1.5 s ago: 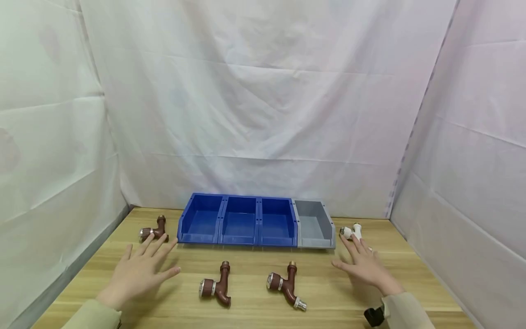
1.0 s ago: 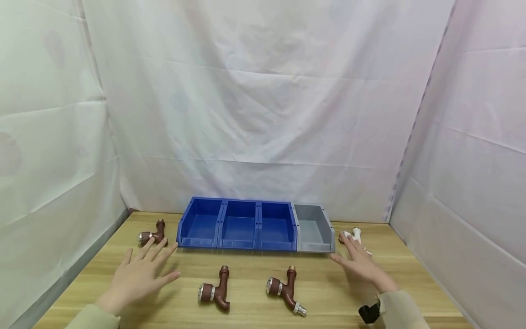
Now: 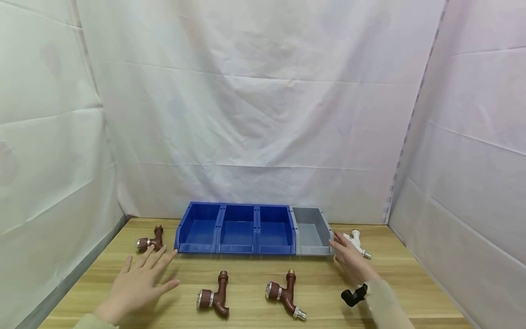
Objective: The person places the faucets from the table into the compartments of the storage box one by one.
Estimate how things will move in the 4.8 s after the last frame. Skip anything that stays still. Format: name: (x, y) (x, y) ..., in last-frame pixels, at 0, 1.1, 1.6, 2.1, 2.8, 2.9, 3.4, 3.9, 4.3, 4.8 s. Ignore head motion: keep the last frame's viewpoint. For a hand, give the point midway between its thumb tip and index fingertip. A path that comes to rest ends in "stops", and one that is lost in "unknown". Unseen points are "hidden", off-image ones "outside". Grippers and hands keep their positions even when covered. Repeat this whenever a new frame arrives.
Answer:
left hand: (176, 268) (177, 269) (177, 269) (174, 265) (171, 258) (171, 257) (171, 253) (169, 250) (170, 246) (169, 242)

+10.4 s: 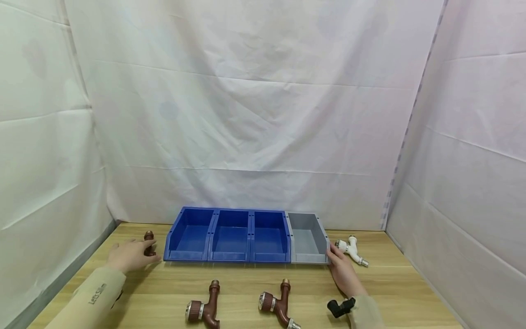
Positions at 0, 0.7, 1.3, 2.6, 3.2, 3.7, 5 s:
brown faucet with silver-trimmed knob: (145, 246) (145, 246) (146, 246) (144, 245) (141, 241) (141, 238) (138, 231)
left hand: (156, 251) (156, 252) (156, 253) (153, 252) (149, 247) (147, 247) (146, 240)

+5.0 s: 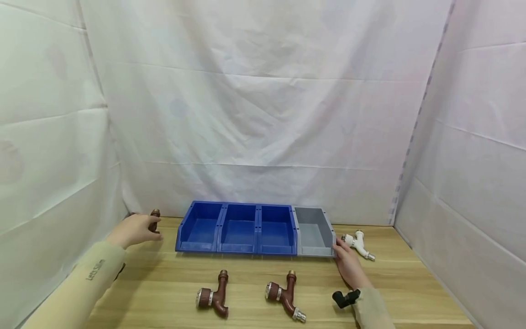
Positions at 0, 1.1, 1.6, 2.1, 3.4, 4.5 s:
brown faucet with silver-trimmed knob: (151, 223) (164, 218) (169, 218) (172, 216) (183, 212) (192, 212)
left hand: (159, 231) (171, 227) (178, 226) (181, 226) (191, 220) (200, 220)

